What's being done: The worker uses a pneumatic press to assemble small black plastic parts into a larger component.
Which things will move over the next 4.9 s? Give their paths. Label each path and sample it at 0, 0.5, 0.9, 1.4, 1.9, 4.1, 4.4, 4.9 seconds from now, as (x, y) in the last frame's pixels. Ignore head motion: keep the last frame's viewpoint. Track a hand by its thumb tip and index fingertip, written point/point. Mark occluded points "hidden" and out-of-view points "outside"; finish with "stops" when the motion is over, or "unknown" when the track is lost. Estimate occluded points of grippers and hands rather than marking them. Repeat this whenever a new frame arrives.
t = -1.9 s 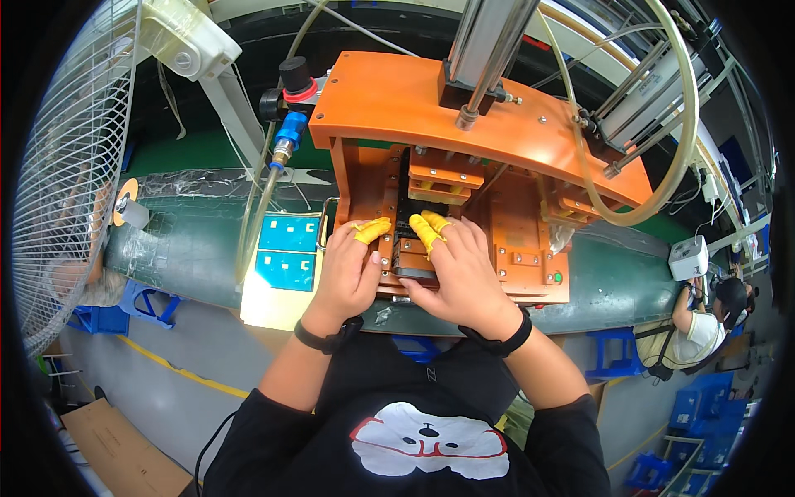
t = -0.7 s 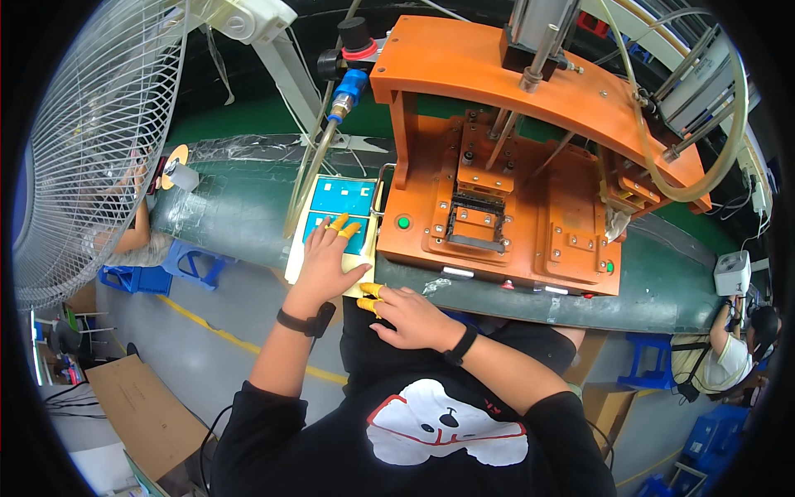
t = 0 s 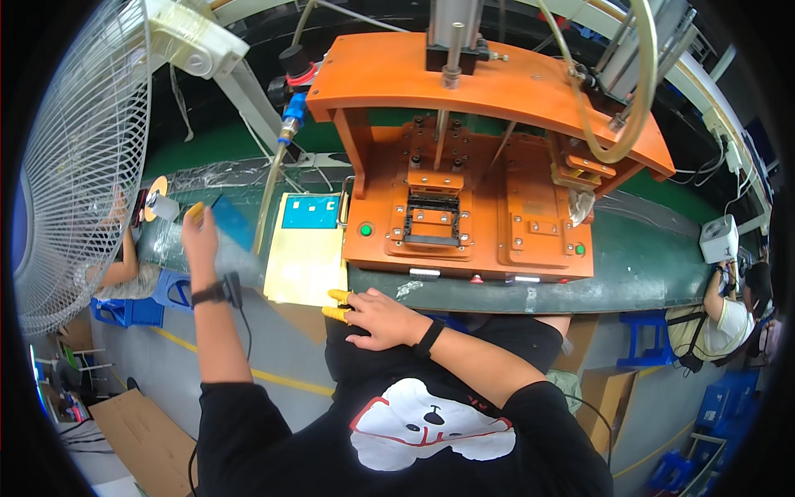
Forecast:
black plastic frame part: (432, 216) (430, 204) (555, 274) (625, 282) (609, 194) hidden hidden hidden
translucent blue plate with cutouts: (232, 221) (316, 312) (409, 229) (424, 169) (425, 167) (436, 190) stops
left hand: (207, 210)/(202, 206) (294, 290)/(300, 261) (393, 187)/(399, 176) (401, 148)/(408, 123) (407, 142)/(409, 112) (398, 250)/(388, 216) (387, 245)/(382, 211) (396, 242)/(388, 203)
right hand: (352, 338)/(352, 322) (444, 246)/(449, 228) (617, 302)/(611, 288) (631, 341)/(627, 328) (622, 218)/(615, 215) (586, 266)/(588, 265) (592, 265)/(599, 262) (591, 266)/(598, 265)

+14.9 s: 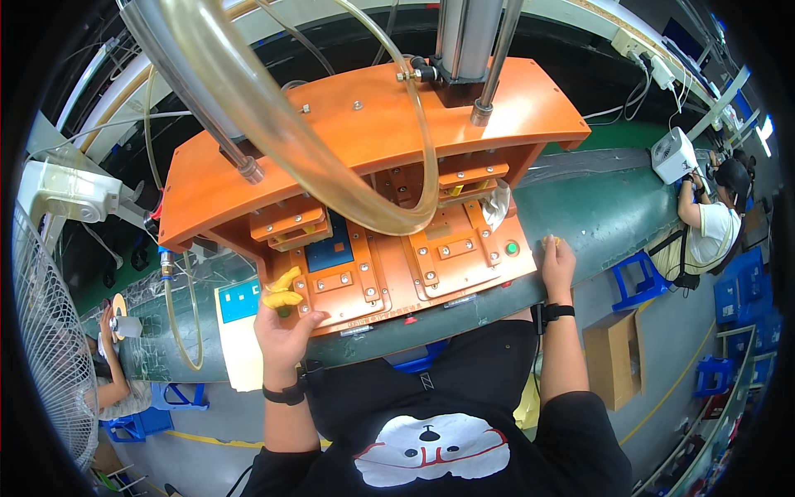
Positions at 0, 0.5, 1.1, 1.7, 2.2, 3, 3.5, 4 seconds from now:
left hand: (321, 316)/(300, 298) (318, 307)/(296, 274) (318, 307)/(300, 284) (317, 305)/(297, 290) (318, 306)/(296, 293) (318, 306)/(298, 276) (315, 304)/(298, 275) (305, 299)/(292, 280)

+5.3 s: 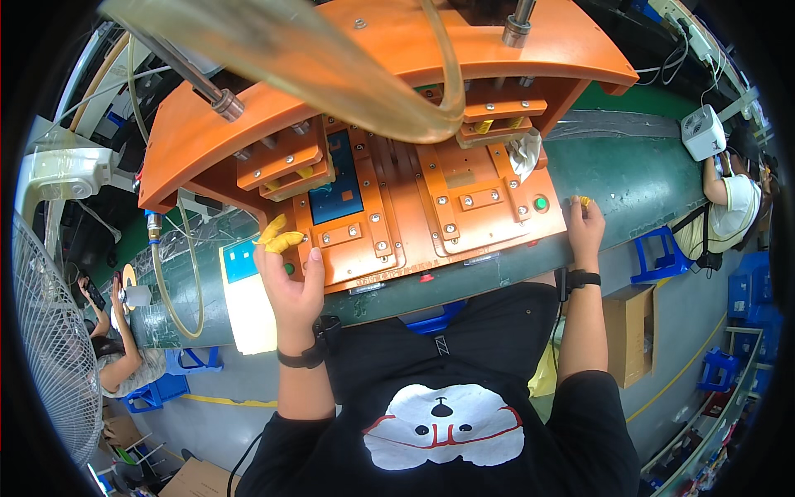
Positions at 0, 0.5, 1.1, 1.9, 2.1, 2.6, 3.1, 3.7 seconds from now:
left hand: (314, 254)/(299, 238) (288, 261)/(275, 253) (279, 262)/(268, 256) (283, 259)/(270, 251) (283, 259)/(273, 250) (285, 257)/(275, 251) stops

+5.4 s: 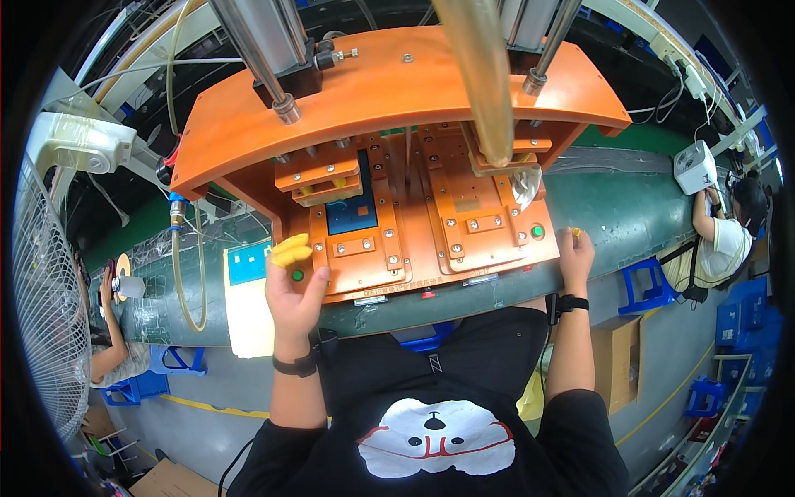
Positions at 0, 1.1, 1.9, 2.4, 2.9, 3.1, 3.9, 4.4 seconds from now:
left hand: (323, 270)/(306, 250) (334, 266)/(318, 235) (333, 267)/(316, 243) (332, 268)/(315, 250) (335, 271)/(315, 250) (337, 271)/(317, 250) (341, 269)/(322, 234) (341, 269)/(321, 235)

